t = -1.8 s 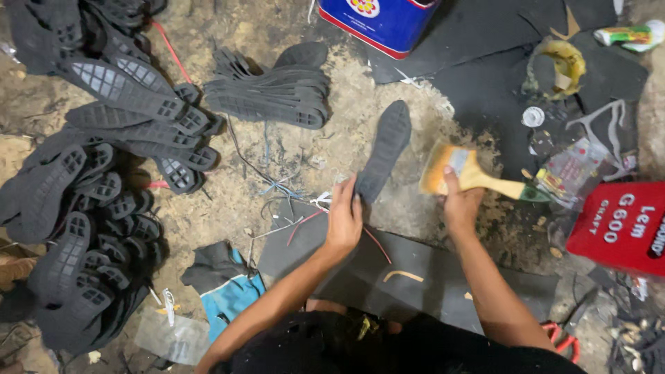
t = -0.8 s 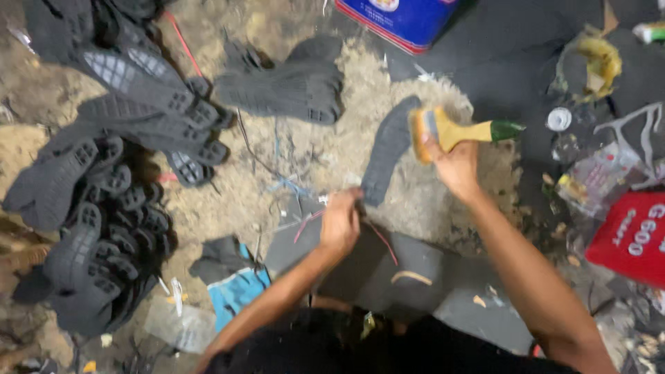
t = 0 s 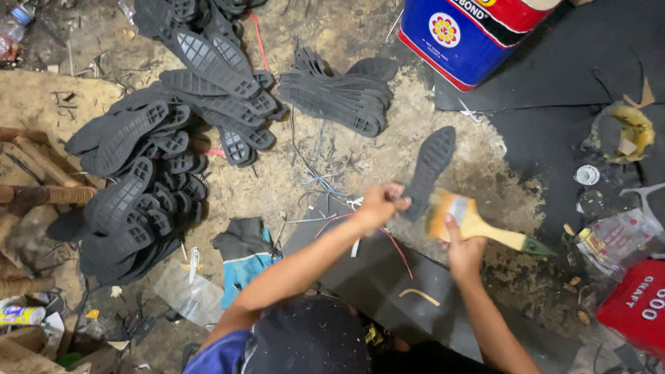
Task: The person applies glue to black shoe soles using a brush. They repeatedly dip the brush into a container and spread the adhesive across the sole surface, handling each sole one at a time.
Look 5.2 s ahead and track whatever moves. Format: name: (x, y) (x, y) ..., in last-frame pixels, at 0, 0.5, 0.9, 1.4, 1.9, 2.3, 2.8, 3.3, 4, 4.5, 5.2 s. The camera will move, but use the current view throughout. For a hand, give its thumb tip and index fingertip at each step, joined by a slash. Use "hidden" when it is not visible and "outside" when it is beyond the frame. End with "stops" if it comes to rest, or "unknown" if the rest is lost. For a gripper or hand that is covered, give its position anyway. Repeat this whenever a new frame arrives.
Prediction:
wide wooden paintbrush with green tip: (470, 222) (473, 218) (475, 222) (491, 221) (514, 224) (468, 185) (486, 131) (471, 158) (497, 213) (533, 216) (443, 164)
black rubber shoe sole: (429, 172) (214, 72) stops
black rubber shoe sole: (329, 108) (329, 108) (329, 108) (319, 132) (448, 178) (432, 187) (433, 188) (429, 191) (434, 187) (443, 179) (413, 193)
left hand: (410, 199)/(408, 188) (269, 123)/(237, 108) (362, 141)/(373, 121) (376, 131)/(380, 118) (412, 210)/(408, 186) (394, 256)/(403, 233) (394, 256)/(404, 234) (394, 253)/(403, 234) (453, 171)/(448, 137) (428, 198)/(421, 169) (386, 250)/(394, 226)
right hand: (447, 218)/(451, 214) (453, 214)/(456, 210) (453, 217)/(456, 217) (470, 217)/(482, 222) (496, 220)/(507, 217) (464, 186)/(467, 181) (460, 154)/(462, 141) (449, 169)/(450, 167) (478, 203)/(486, 199) (514, 205)/(519, 205) (431, 176)/(434, 167)

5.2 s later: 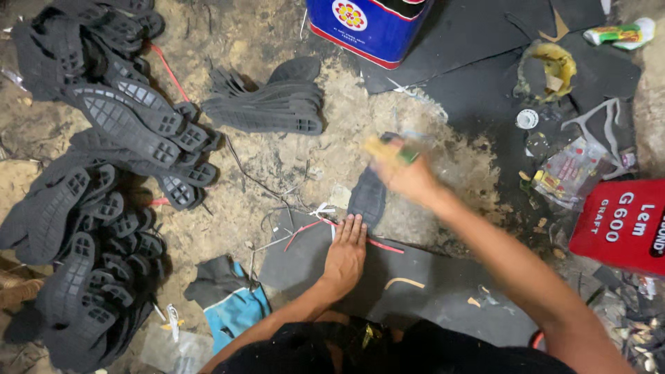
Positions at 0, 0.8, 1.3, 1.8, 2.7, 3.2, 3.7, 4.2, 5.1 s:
wide wooden paintbrush with green tip: (387, 152) (472, 187) (491, 170) (509, 171) (472, 174) (416, 137) (447, 154) (427, 173) (434, 110)
black rubber shoe sole: (373, 183) (374, 175) (153, 187) (52, 216) stops
black rubber shoe sole: (262, 117) (262, 117) (262, 117) (293, 99) (373, 184) (367, 192) (402, 161) (386, 169) (389, 166)
left hand: (360, 250)/(361, 223) (359, 198)/(356, 193) (285, 204)/(276, 178) (279, 148)/(276, 124) (353, 208)/(353, 197) (349, 218)/(352, 207) (392, 208)/(387, 177) (377, 237)/(370, 214) (366, 242)/(368, 216)
right hand: (378, 167)/(379, 157) (450, 181)/(456, 180) (468, 164)/(477, 161) (487, 163)/(498, 155) (441, 175)/(454, 167) (403, 138)/(404, 122) (421, 156)/(423, 149) (416, 167)/(426, 151) (410, 125)/(414, 108)

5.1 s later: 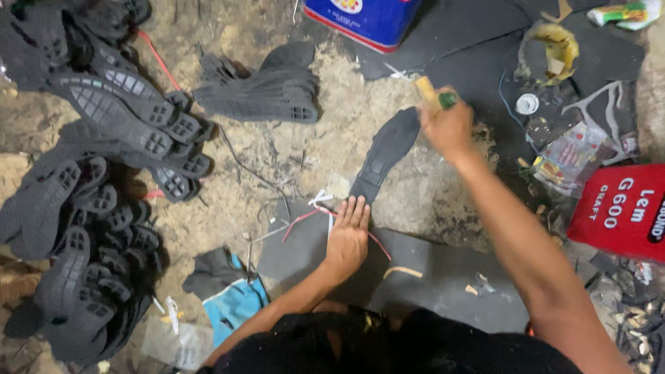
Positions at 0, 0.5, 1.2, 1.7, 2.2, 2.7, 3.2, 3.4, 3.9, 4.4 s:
wide wooden paintbrush with green tip: (432, 96) (384, 185) (434, 101) (413, 157) (366, 150) (416, 148) (416, 160) (416, 161) (421, 165) (469, 165)
black rubber shoe sole: (387, 155) (387, 153) (386, 156) (367, 157) (365, 159) (324, 145) (103, 101) stops
black rubber shoe sole: (255, 105) (255, 105) (255, 105) (255, 105) (255, 105) (255, 105) (255, 105) (252, 102) (300, 98) (394, 164)
left hand: (364, 232)/(365, 205) (359, 230)/(361, 205) (365, 221)/(365, 202) (343, 195)/(342, 182) (341, 200)/(336, 182) (291, 168)/(291, 149) (252, 153)/(246, 136) (296, 132)/(300, 106) (299, 105)/(296, 85) (364, 217)/(359, 194)
right hand: (408, 112)/(412, 94) (388, 200)/(391, 186) (426, 106)/(439, 103) (390, 163)/(396, 147) (360, 151)/(361, 141) (399, 150)/(406, 137) (402, 167)/(413, 167) (402, 168)/(413, 162) (406, 167)/(415, 158) (439, 156)/(439, 161)

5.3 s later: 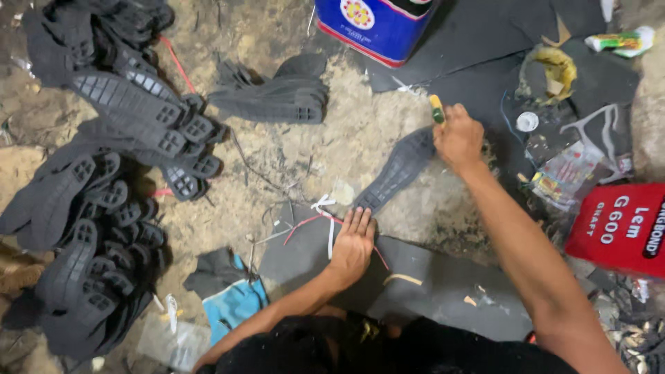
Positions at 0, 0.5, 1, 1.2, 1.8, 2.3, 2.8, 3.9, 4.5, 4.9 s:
wide wooden paintbrush with green tip: (437, 110) (447, 126) (463, 121) (467, 161) (461, 172) (411, 124) (388, 166) (469, 174) (511, 155) (509, 157)
black rubber shoe sole: (397, 170) (396, 172) (399, 168) (401, 172) (382, 166) (376, 171) (379, 168) (383, 164) (298, 188) (392, 186)
left hand: (368, 240)/(371, 217) (370, 239)/(371, 217) (392, 199)/(387, 186) (419, 163)/(406, 130) (366, 210)/(354, 182) (358, 238)/(359, 212) (358, 238)/(358, 211) (377, 196)/(362, 182) (348, 194)/(347, 164) (366, 218)/(374, 197)
right hand: (414, 135)/(423, 134) (425, 145)/(435, 143) (441, 120)/(453, 117) (447, 156)/(455, 149) (444, 170)/(450, 165) (381, 151)/(374, 135) (382, 172)/(381, 162) (450, 167)/(458, 166) (496, 148)/(498, 143) (489, 153)/(494, 143)

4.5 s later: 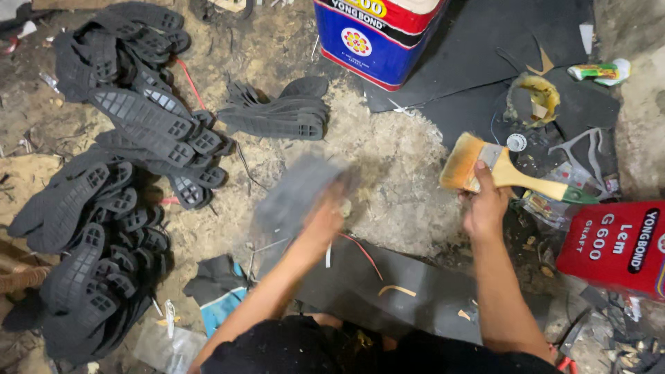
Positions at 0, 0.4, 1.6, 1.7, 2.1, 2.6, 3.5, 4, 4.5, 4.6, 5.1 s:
wide wooden paintbrush with green tip: (497, 170) (495, 171) (391, 182) (425, 135) (423, 123) (375, 185) (437, 121) (452, 179) (416, 128) (397, 139) (412, 163)
black rubber shoe sole: (297, 197) (387, 199) (389, 177) (392, 175) (390, 177) (391, 176) (393, 176) (392, 177) (369, 193) (367, 196) (275, 156)
left hand: (344, 203)/(343, 174) (361, 227)/(369, 208) (371, 247)/(373, 223) (372, 245)/(374, 223) (370, 245)/(374, 221) (363, 243)/(366, 215) (365, 243)/(367, 218) (374, 212)/(367, 194) (340, 226)/(338, 212) (340, 226)/(339, 213) (243, 175)/(244, 157)
right hand: (482, 163)/(484, 159) (475, 168)/(481, 159) (395, 178)/(404, 159) (408, 152)/(420, 142) (404, 134)/(417, 135) (378, 187)/(380, 173) (420, 130)/(428, 132) (432, 175)/(436, 175) (400, 147)/(405, 139) (379, 154)/(380, 143) (396, 168)/(405, 155)

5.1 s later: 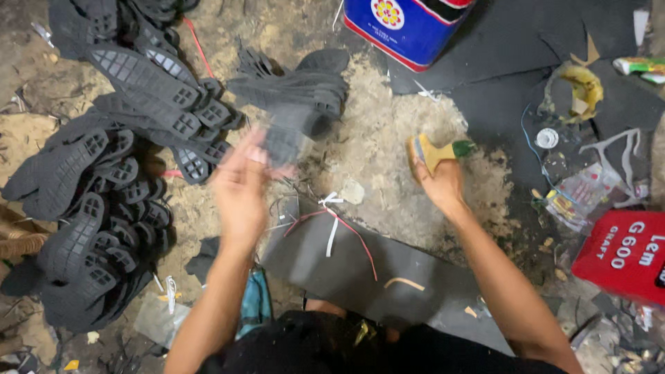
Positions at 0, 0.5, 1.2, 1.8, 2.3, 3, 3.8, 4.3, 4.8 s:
wide wooden paintbrush with green tip: (436, 154) (438, 168) (451, 187) (457, 208) (471, 158) (398, 180) (400, 161) (389, 180) (458, 139)
black rubber shoe sole: (288, 135) (125, 80) stops
black rubber shoe sole: (281, 97) (281, 97) (339, 99) (412, 172) (406, 160) stops
left hand: (258, 158)/(259, 137) (304, 142)/(305, 122) (341, 85)/(333, 70) (389, 212)/(379, 191) (382, 223)/(389, 196) (379, 238)/(384, 209) (380, 236)/(384, 208) (380, 238)/(383, 207) (384, 227)/(384, 206)
right hand: (418, 158)/(429, 144) (419, 168)/(426, 166) (429, 187)/(438, 179) (443, 210)/(447, 202) (450, 170)/(453, 151) (397, 185)/(383, 171) (396, 175)/(392, 166) (384, 174)/(379, 163) (433, 151)/(436, 152)

